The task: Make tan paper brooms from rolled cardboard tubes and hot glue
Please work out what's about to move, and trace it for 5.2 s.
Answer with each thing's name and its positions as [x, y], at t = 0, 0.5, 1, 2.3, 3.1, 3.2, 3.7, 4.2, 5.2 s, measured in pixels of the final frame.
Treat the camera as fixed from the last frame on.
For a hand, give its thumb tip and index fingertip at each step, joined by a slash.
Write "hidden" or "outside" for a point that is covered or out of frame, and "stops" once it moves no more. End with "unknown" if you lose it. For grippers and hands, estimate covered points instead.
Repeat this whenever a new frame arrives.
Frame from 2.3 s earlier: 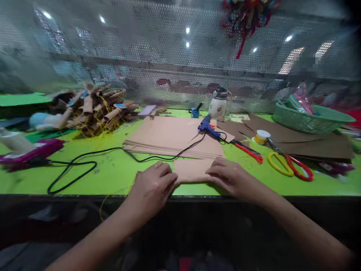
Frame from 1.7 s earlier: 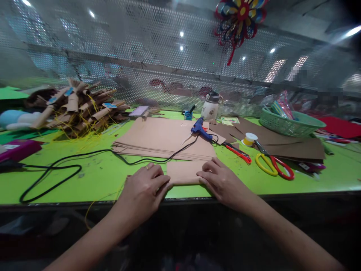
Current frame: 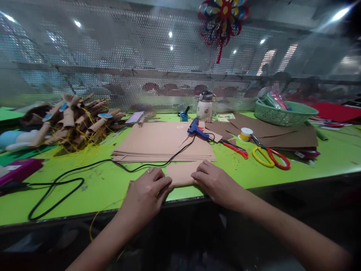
tan rolled paper broom: [177, 179] [176, 180] [176, 180] [178, 179] [177, 175] [178, 175] [178, 175] [179, 174] [180, 169]
left hand: [171, 185]/[171, 186] [171, 186]/[172, 184] [172, 185]/[171, 185] [169, 184]/[173, 184] [173, 178]/[169, 183] [172, 178]/[170, 181] [171, 177]/[172, 175] [171, 177]/[171, 178] [173, 172]/[172, 174]
right hand: [195, 181]/[194, 184] [192, 179]/[194, 185] [189, 175]/[195, 179] [194, 180]/[192, 186] [193, 175]/[191, 177] [194, 178]/[190, 176] [195, 176]/[194, 174] [195, 174]/[193, 175] [199, 166]/[201, 167]

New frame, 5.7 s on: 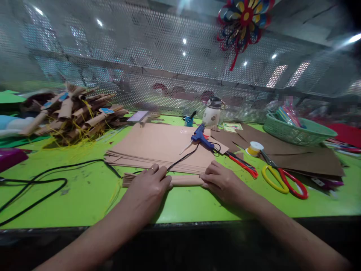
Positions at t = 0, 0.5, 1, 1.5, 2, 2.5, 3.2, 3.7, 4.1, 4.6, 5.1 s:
tan rolled paper broom: [177, 181] [178, 185] [177, 183] [175, 182] [177, 182] [179, 181] [178, 178] [177, 179] [159, 174] [151, 176] [152, 186]
left hand: [168, 184]/[167, 186] [165, 187]/[168, 185] [165, 186]/[166, 186] [163, 185]/[164, 188] [166, 183]/[169, 184] [168, 182]/[170, 181] [165, 184]/[168, 185] [169, 187]/[175, 178] [175, 176]/[178, 179] [165, 185]/[164, 186] [155, 196]/[164, 193]
right hand: [203, 184]/[202, 185] [204, 188]/[205, 189] [196, 188]/[199, 189] [194, 189]/[196, 187] [190, 192]/[192, 195] [191, 186]/[192, 184] [195, 187]/[192, 184] [199, 181]/[195, 180] [185, 187]/[181, 176] [174, 208]/[164, 185] [175, 221]/[168, 194]

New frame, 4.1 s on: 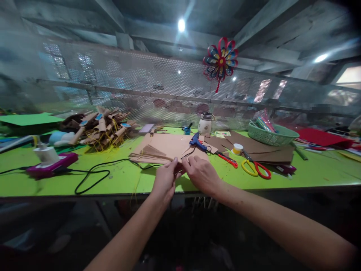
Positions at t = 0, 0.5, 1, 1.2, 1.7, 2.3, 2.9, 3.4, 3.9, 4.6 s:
tan rolled paper broom: [172, 160] [168, 161] [169, 165] [170, 166] [170, 167] [177, 175] [176, 170] [178, 169] [178, 170] [179, 172]
left hand: [182, 158]/[183, 161] [176, 164]/[175, 165] [172, 167]/[176, 168] [174, 165]/[177, 169] [173, 167]/[175, 168] [176, 164]/[180, 169] [178, 166]/[181, 168] [183, 170]/[183, 167] [179, 166]/[182, 169] [179, 166]/[183, 168]
right hand: [187, 168]/[184, 163] [181, 179]/[175, 166] [183, 185]/[178, 171] [184, 186]/[178, 171] [185, 190]/[177, 176] [192, 186]/[188, 189] [189, 191]/[191, 184] [188, 187]/[186, 185] [191, 193]/[187, 192] [194, 205]/[194, 212]

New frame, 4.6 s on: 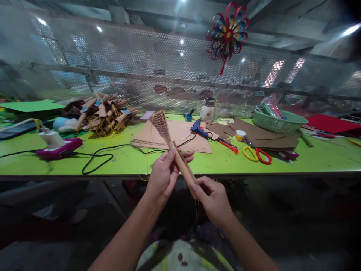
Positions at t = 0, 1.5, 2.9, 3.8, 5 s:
tan rolled paper broom: [177, 156] [179, 161] [184, 170] [186, 171] [187, 170]
left hand: [176, 150]/[180, 152] [180, 156]/[182, 162] [184, 160]/[188, 165] [188, 169]/[191, 168] [189, 168]/[194, 171]
right hand: [191, 186]/[191, 192] [184, 196]/[181, 193] [187, 189]/[184, 201] [193, 187]/[186, 199] [193, 181]/[182, 193]

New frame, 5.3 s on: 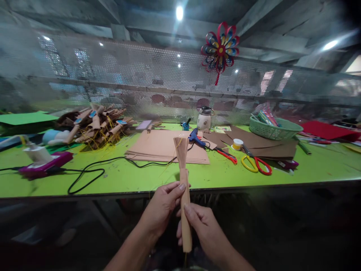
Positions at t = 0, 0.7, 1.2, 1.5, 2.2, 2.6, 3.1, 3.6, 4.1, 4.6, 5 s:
tan rolled paper broom: [184, 190] [183, 190] [169, 149] [172, 143] [169, 148] [172, 149] stops
blue hot glue gun: [195, 137] [195, 137] [195, 137] [192, 136] [198, 129] [196, 137] stops
left hand: [188, 187]/[190, 191] [185, 183]/[186, 182] [169, 144]/[170, 144] [173, 137]/[173, 139] [172, 140]/[172, 142] [174, 143]/[175, 146] [176, 143]/[179, 146] [175, 143]/[178, 145] [176, 143]/[177, 147] [177, 142]/[179, 144] [176, 142]/[178, 144]
right hand: [187, 206]/[180, 220] [187, 196]/[189, 213] [201, 138]/[200, 140] [193, 141]/[195, 139] [202, 131]/[196, 138] [198, 139]/[198, 151] [198, 138]/[200, 151] [198, 138]/[200, 150] [198, 139]/[198, 150] stops

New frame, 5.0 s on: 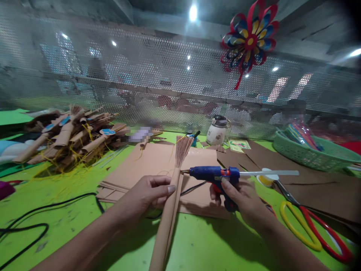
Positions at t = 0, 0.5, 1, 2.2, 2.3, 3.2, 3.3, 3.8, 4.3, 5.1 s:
blue hot glue gun: [215, 175] [216, 181] [216, 178] [217, 181] [216, 180] [214, 185] [214, 189] [213, 183] [212, 196] [214, 195]
left hand: [180, 189]/[182, 188] [177, 187]/[181, 181] [178, 189]/[180, 183] [175, 185]/[177, 183] [176, 186]/[177, 184] [175, 186]/[175, 187] [174, 184]/[173, 188] [175, 185]/[174, 184] [171, 178]/[172, 180] [171, 179]/[171, 180]
right hand: [220, 182]/[215, 197] [223, 186]/[219, 207] [223, 182]/[218, 201] [224, 190]/[217, 203] [222, 188]/[216, 203] [221, 194]/[221, 210] [222, 198]/[222, 216] [219, 193]/[220, 208] [219, 208]/[222, 223] [221, 208]/[223, 219]

